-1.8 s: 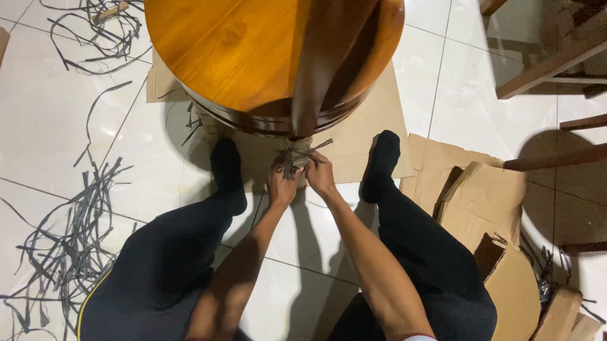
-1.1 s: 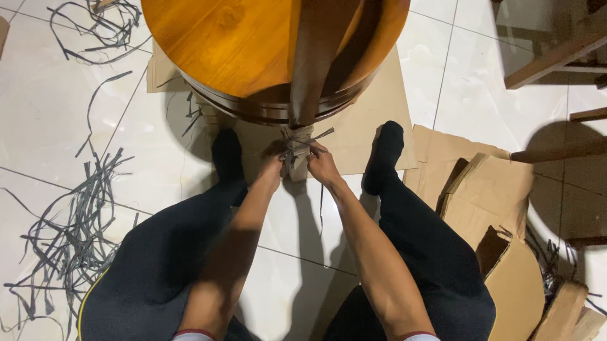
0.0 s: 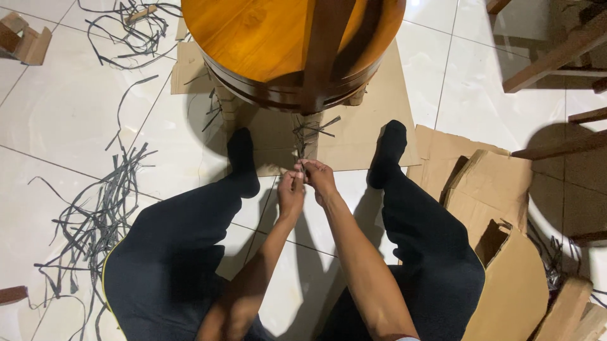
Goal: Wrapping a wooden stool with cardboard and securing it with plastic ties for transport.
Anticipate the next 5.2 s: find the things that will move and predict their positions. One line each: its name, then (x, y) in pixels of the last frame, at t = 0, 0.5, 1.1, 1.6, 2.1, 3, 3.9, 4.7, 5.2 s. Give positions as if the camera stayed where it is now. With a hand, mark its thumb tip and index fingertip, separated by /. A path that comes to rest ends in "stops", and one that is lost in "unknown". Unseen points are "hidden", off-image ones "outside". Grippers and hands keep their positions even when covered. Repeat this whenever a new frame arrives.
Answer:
black plastic tie strip: (301, 167) (300, 169) (298, 161) (298, 157) (298, 155) (295, 157) (302, 150) (299, 150) (301, 156)
left hand: (300, 174)/(303, 179) (295, 175)/(296, 172) (290, 171)/(293, 172) (282, 150)/(296, 156) (298, 169)/(300, 157) (283, 156)/(286, 154) (297, 157)/(297, 159) stops
right hand: (303, 162)/(300, 163) (305, 162)/(302, 164) (306, 162)/(306, 159) (306, 157)/(306, 164) (302, 161)/(303, 168) (301, 160)/(299, 165) (316, 153)/(313, 153) (297, 158)/(296, 160) (302, 161)/(302, 164)

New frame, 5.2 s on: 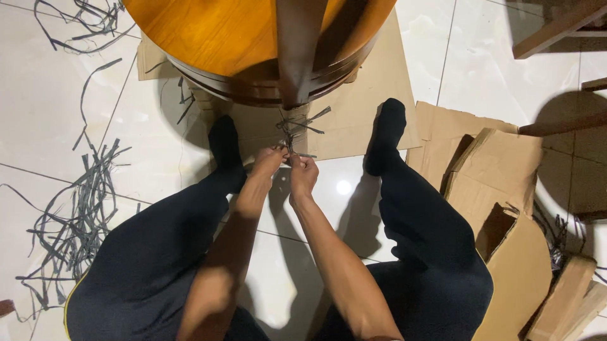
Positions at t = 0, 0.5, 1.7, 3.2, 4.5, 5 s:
black plastic tie strip: (291, 152) (292, 150) (293, 153) (277, 150) stops
black plastic tie strip: hidden hidden hidden (167, 215) (277, 203) (304, 158)
left hand: (287, 150)/(289, 151) (285, 151)/(287, 154) (275, 152)/(274, 145) (221, 212)/(206, 203) (277, 194)/(277, 185) (267, 153)/(260, 141)
right hand: (293, 155)/(293, 159) (293, 153)/(291, 154) (304, 150)/(299, 151) (222, 235)/(218, 230) (285, 202)/(277, 201) (316, 148)/(314, 147)

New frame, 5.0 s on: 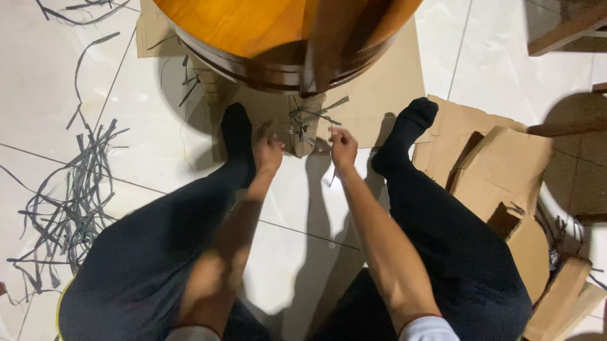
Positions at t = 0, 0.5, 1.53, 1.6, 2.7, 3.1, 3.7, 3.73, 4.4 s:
black plastic tie strip: (318, 144) (308, 135) (296, 150) (296, 151) (294, 154) (296, 152) (299, 146) (299, 146) (291, 147)
left hand: (279, 138)/(273, 125) (280, 122)/(285, 122) (295, 169)/(298, 169) (295, 172)/(299, 169) (289, 152)/(288, 153) (287, 150)/(292, 148) (294, 147)/(293, 149) (295, 147)/(293, 149) (290, 144)/(287, 146)
right hand: (331, 135)/(328, 133) (319, 121)/(315, 125) (296, 149)/(294, 150) (297, 150)/(295, 150) (301, 152)/(302, 147) (302, 148)/(300, 153) (299, 147)/(299, 150) (299, 147)/(299, 149) (292, 153)/(294, 153)

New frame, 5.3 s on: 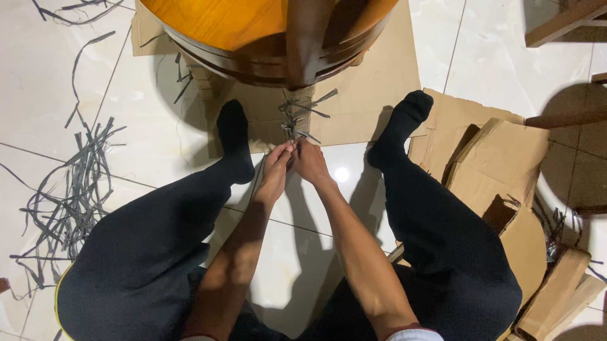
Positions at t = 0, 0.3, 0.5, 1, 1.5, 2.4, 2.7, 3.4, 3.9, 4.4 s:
left hand: (292, 147)/(294, 143) (287, 147)/(288, 144) (284, 147)/(283, 144) (276, 147)/(273, 142) (283, 144)/(283, 140) (286, 146)/(283, 149) (285, 145)/(284, 150) (285, 147)/(285, 150) (293, 150)/(292, 153) (288, 151)/(291, 154)
right hand: (295, 150)/(295, 148) (294, 150)/(293, 147) (297, 154)/(299, 150) (307, 146)/(314, 153) (309, 151)/(312, 150) (301, 151)/(300, 150) (297, 153)/(295, 152) (287, 164)/(285, 162) (297, 155)/(299, 156) (298, 152)/(295, 152)

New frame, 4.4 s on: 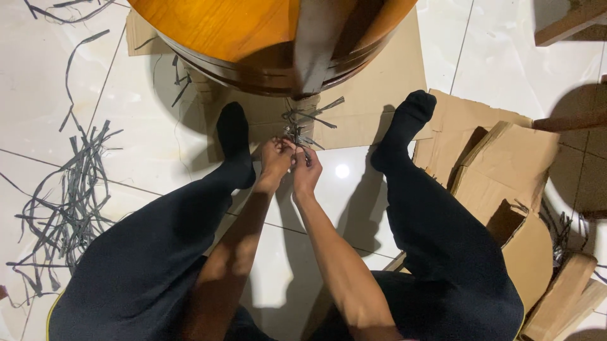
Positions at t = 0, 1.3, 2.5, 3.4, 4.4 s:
black plastic tie strip: (297, 145) (310, 145) stops
black plastic tie strip: hidden hidden (143, 264) (222, 223) (253, 211)
left hand: (290, 148)/(293, 151) (281, 166)/(278, 158) (171, 255)/(160, 252) (235, 256)/(234, 239) (208, 207)/(219, 201)
right hand: (300, 150)/(297, 150) (297, 180)/(293, 183) (198, 254)/(194, 257) (218, 206)/(207, 208) (284, 218)/(279, 220)

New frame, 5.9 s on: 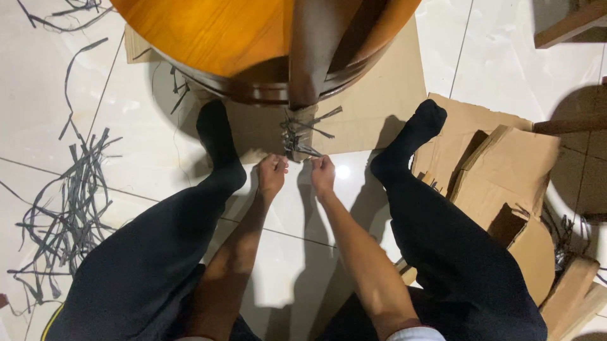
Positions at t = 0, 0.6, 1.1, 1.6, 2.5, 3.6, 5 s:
left hand: (283, 160)/(286, 160) (289, 166)/(292, 165) (294, 182)/(296, 183) (294, 177)/(293, 182) (287, 177)/(289, 178) (295, 159)/(294, 160) (279, 162)/(283, 159)
right hand: (314, 159)/(314, 164) (298, 163)/(296, 164) (298, 165)/(293, 165) (296, 165)/(294, 167) (304, 171)/(303, 168) (298, 162)/(300, 165) (299, 167)/(297, 169)

